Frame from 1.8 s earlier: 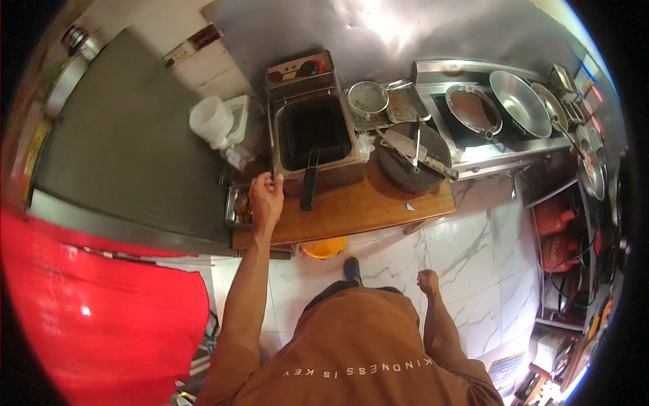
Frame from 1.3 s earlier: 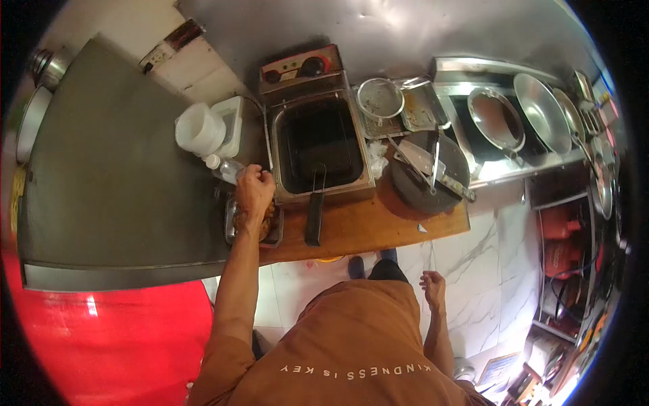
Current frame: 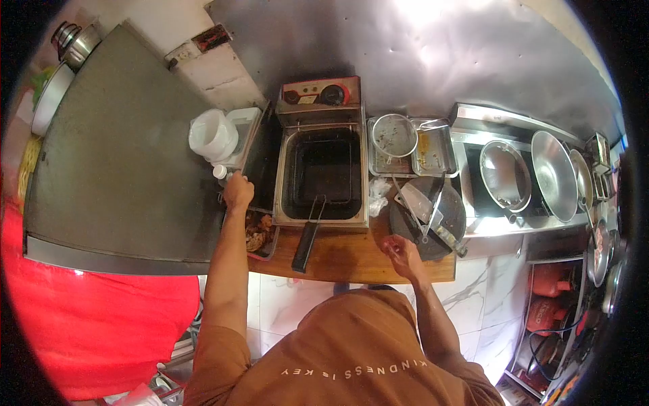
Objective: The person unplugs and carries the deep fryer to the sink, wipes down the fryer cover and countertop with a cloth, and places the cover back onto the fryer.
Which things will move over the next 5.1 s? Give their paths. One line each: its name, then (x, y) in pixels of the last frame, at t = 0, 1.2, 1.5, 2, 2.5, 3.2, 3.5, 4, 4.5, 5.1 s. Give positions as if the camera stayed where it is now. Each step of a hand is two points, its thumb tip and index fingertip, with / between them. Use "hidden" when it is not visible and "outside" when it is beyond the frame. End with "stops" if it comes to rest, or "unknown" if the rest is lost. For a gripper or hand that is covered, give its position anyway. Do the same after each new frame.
left hand: (245, 179)/(241, 178) (243, 181)/(234, 175) (254, 183)/(244, 174) (267, 189)/(257, 183) (241, 180)/(239, 184) (248, 211)/(243, 210) (280, 234)/(277, 234) (339, 233)/(336, 220) (337, 227)/(337, 220) (338, 225)/(336, 216)
right hand: (385, 243)/(386, 243) (390, 244)/(388, 242) (386, 243)/(386, 241) (378, 242)/(377, 239) (386, 242)/(384, 239) (416, 230)/(421, 217) (419, 228)/(425, 220) (422, 234)/(428, 220) (418, 232)/(425, 215) (425, 228)/(434, 217)

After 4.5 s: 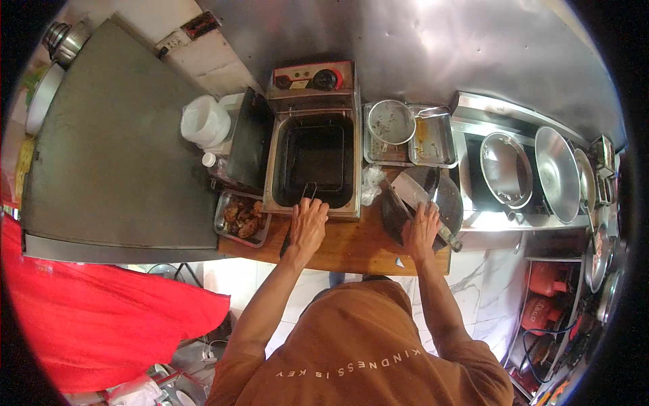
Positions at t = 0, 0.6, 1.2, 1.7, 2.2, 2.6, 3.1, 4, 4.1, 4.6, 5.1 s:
metal tongs: (419, 200) (425, 197) (430, 215) (397, 223) (376, 222) (370, 219) (372, 214) (383, 217) (382, 218) (385, 217) (393, 222)
left hand: (326, 216)/(326, 209) (326, 215)/(325, 206) (272, 222)/(270, 219) (265, 225)/(265, 224) (263, 230)/(263, 231) (263, 230)/(263, 229) (273, 224)/(273, 223) (271, 210)/(274, 210) (271, 210)/(275, 210) (275, 207)/(279, 208) (278, 203)/(282, 208)
right hand: (411, 224)/(420, 206) (419, 220)/(429, 209) (431, 225)/(427, 215) (402, 255)/(402, 241) (407, 249)/(404, 240) (399, 244)/(406, 244) (393, 240)/(403, 237) (392, 238)/(398, 234) (392, 235)/(397, 234) (392, 233)/(396, 229) (398, 240)/(402, 233)

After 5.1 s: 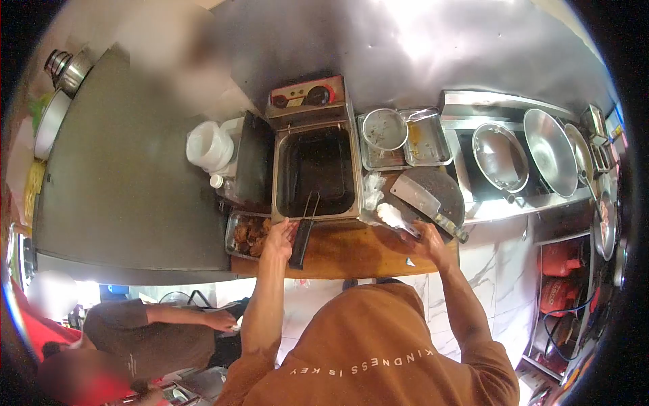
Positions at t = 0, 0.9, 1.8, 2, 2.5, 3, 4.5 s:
metal tongs: (398, 220) (433, 196) (432, 212) stops
steel electric deep fryer: (315, 162) (315, 160) (312, 160) (312, 159) (313, 159) (315, 161) (308, 175)
left hand: (286, 216)/(291, 221) (284, 211)/(286, 216) (286, 214)/(282, 217) (285, 214)/(281, 216) (279, 212)/(277, 217) (281, 212)/(276, 218) (268, 260)/(269, 261)
right hand: (405, 236)/(408, 230) (425, 229)/(436, 202) (348, 176)/(354, 179) (346, 178)/(353, 180) (348, 179)/(354, 176) (352, 175)/(357, 176) (358, 179)/(366, 174)

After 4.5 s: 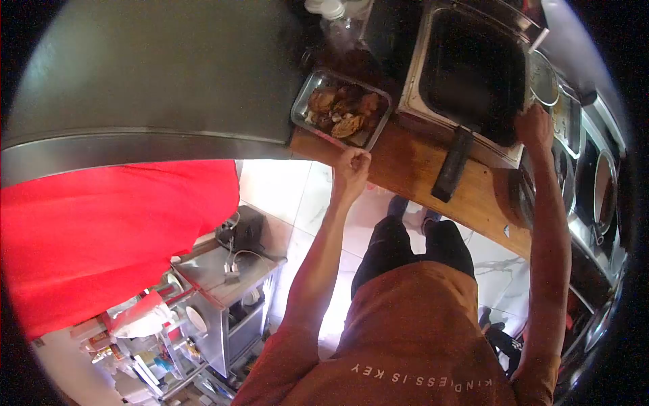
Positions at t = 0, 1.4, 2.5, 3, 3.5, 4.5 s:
dark metal fryer lid: (390, 36) (390, 36) (390, 36) (390, 36) (390, 36) (418, 29)
left hand: (368, 154)/(367, 155) (360, 183)/(383, 176) (363, 172)/(383, 168) (363, 175)/(384, 171) (369, 172)/(370, 175) (409, 74)/(407, 61)
right hand: (520, 112)/(528, 114) (479, 230)/(462, 237) (485, 216)/(475, 200) (484, 215)/(473, 199) (455, 253)/(451, 252) (439, 219)/(436, 208)

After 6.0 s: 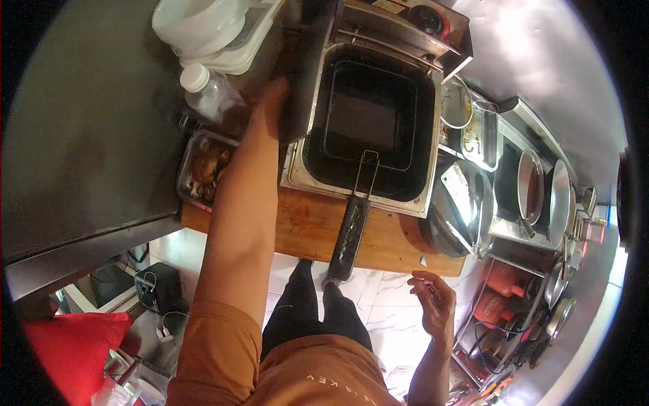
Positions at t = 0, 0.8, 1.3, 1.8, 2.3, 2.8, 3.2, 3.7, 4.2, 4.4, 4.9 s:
black power cord with plug: hidden (277, 70) (204, 381) outside (244, 384) (145, 387) outside (74, 356) (231, 225) (326, 221) (340, 122)
left hand: (287, 74)/(288, 79) (280, 51)/(272, 58) (199, 397)/(208, 363) unknown
right hand: (418, 283)/(416, 275) (419, 299)/(416, 289) (408, 352)/(405, 339) (293, 337)/(253, 330) (196, 323)/(155, 319) (133, 326)/(118, 325) (224, 96)/(203, 89) outside outside outside outside

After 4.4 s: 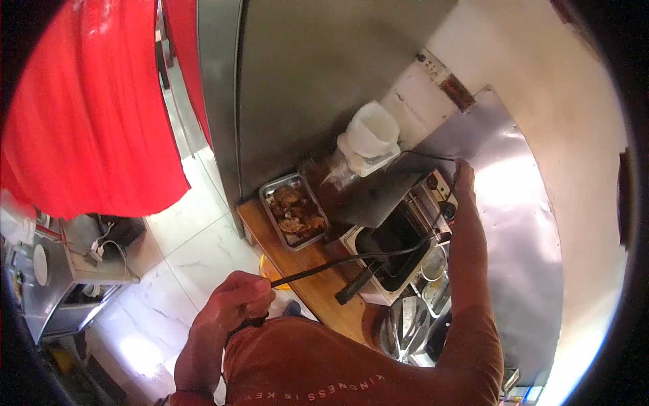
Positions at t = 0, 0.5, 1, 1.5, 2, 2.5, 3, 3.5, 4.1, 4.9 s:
black power cord with plug: (380, 255) (411, 225) (423, 212) (390, 321) (436, 204) (476, 159) (475, 195) (350, 232) (358, 173) (372, 250)
left hand: (260, 282)/(248, 305) (264, 271)/(254, 295) (208, 168)/(200, 194) (361, 149)/(364, 185) (403, 202)/(360, 229) (433, 157)/(399, 184) (408, 155)/(371, 198) (333, 141)/(342, 162) (393, 238)/(381, 235) (360, 249)/(345, 258)
right hand: (458, 161)/(456, 164) (509, 198)/(509, 196) (559, 265)/(561, 260) (412, 328)/(419, 316) (448, 207)/(452, 198) (504, 178)/(504, 173) (473, 259)/(473, 252) (356, 271)/(355, 255) (369, 275)/(374, 263) (422, 269)/(429, 261)

